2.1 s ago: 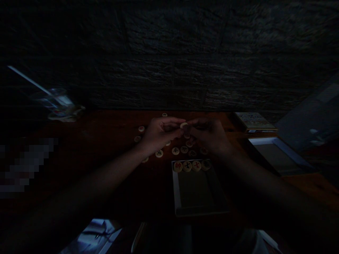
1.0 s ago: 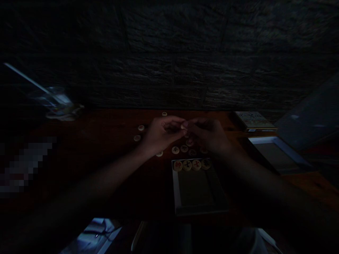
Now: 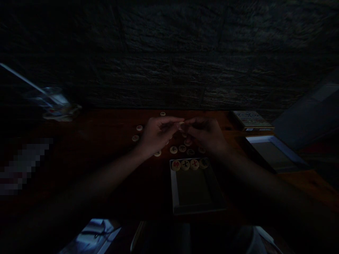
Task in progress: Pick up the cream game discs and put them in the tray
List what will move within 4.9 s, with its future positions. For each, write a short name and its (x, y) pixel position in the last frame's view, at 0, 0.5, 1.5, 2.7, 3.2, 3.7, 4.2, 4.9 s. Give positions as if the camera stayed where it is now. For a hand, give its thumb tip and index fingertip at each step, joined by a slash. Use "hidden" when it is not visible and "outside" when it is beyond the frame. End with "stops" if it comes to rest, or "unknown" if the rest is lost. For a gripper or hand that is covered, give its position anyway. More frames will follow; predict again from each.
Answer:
left hand: (182, 125)/(185, 121) (186, 130)/(185, 119) (185, 128)/(188, 119) (183, 128)/(183, 120) (182, 122)/(182, 116) (183, 126)/(182, 123) (171, 112)/(175, 118) (166, 111)/(171, 118)
right hand: (180, 124)/(182, 127) (182, 122)/(180, 123) (181, 123)/(181, 126) (182, 128)/(182, 124) (184, 126)/(181, 120) (181, 131)/(176, 123) (185, 125)/(183, 118) (195, 179)/(177, 171)

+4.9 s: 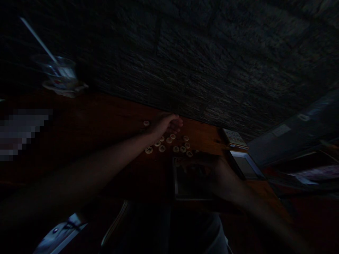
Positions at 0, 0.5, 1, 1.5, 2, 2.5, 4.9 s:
cream game disc with red character: (146, 123) (146, 123) (146, 123) (146, 123) (146, 123) (146, 123) (191, 116)
left hand: (179, 115)/(181, 122) (179, 116)/(181, 122) (179, 115)/(180, 121) (156, 96)/(160, 102) (163, 122)/(166, 121) (152, 113)/(157, 112) (197, 121)/(196, 119)
right hand: (194, 174)/(181, 166) (188, 181)/(173, 180) (188, 178)/(173, 174) (202, 131)/(199, 131) (193, 132)/(189, 131) (194, 131)/(190, 130) (198, 120)/(196, 124)

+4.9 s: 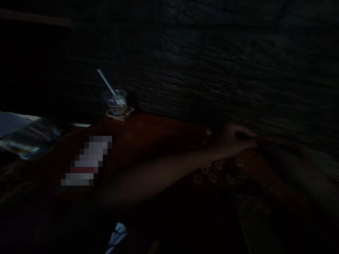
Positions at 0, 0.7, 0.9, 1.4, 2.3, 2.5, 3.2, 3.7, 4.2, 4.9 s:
cream game disc with red character: (258, 142) (265, 165) (266, 165) (264, 167) (261, 166) (260, 166) (263, 170) (260, 168) (266, 170) (260, 166)
left hand: (262, 145)/(260, 142) (279, 172)/(263, 159) (278, 171)/(261, 164) (262, 168)/(258, 162) (270, 174)/(257, 161) (267, 168)/(256, 161) (269, 181)/(262, 167) (267, 171)/(261, 163) (270, 181)/(261, 163) (264, 166)/(259, 159)
right hand: (264, 144)/(257, 146) (267, 165)/(256, 157) (267, 164)/(253, 161) (262, 169)/(256, 164) (265, 168)/(253, 161) (261, 172)/(253, 160) (260, 172)/(255, 168) (260, 171)/(251, 163) (264, 173)/(255, 166) (267, 166)/(252, 159)

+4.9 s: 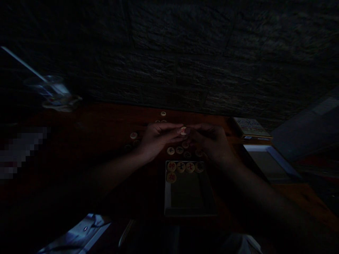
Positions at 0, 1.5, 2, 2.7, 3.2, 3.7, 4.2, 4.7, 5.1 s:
left hand: (184, 130)/(184, 126) (187, 132)/(187, 136) (187, 135)/(188, 137) (186, 132)/(188, 137) (186, 132)/(189, 136) (185, 132)/(189, 136) (185, 132)/(188, 134) (185, 132)/(187, 131) (186, 134)/(184, 124)
right hand: (186, 129)/(182, 128) (182, 140)/(179, 126) (180, 142)/(178, 129) (182, 140)/(178, 126) (182, 141)/(179, 128) (182, 140)/(179, 128) (183, 141)/(180, 130) (185, 139)/(180, 128) (186, 132)/(183, 126)

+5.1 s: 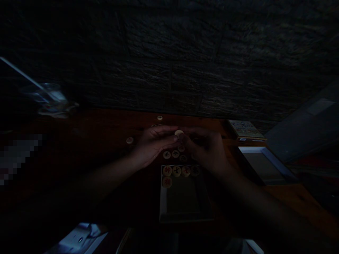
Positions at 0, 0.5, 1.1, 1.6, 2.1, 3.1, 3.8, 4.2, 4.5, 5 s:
left hand: (180, 138)/(178, 128) (181, 142)/(180, 130) (178, 135)/(179, 129) (183, 142)/(181, 133) (181, 139)/(180, 132) (178, 131)/(180, 138) (160, 116)/(171, 128) (161, 117)/(170, 128) (156, 114)/(165, 123) (158, 117)/(162, 122)
right hand: (181, 136)/(178, 130) (180, 134)/(178, 135) (179, 134)/(176, 134) (178, 139)/(178, 136) (179, 137)/(176, 137) (177, 143)/(177, 136) (186, 176)/(176, 171) (182, 189)/(164, 185) (182, 186)/(166, 182) (191, 197)/(166, 191)

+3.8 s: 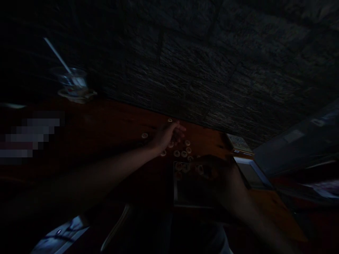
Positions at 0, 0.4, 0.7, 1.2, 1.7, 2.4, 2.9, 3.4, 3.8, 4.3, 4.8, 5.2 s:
left hand: (179, 120)/(186, 132) (180, 122)/(185, 132) (176, 118)/(181, 127) (176, 121)/(178, 126) (176, 121)/(179, 126) (175, 121)/(178, 125) (176, 121)/(178, 125) (175, 121)/(178, 125) (174, 121)/(177, 124) (176, 121)/(178, 125) (168, 128)/(170, 130) (157, 117)/(157, 121)
right hand: (197, 172)/(190, 166) (188, 184)/(173, 178) (190, 180)/(178, 175) (196, 190)/(176, 184) (190, 188)/(176, 185) (190, 186)/(173, 175) (185, 183)/(173, 174) (185, 183)/(173, 174) (208, 171)/(200, 166) (200, 138)/(196, 135) (197, 141)/(194, 143) (197, 140)/(194, 142)

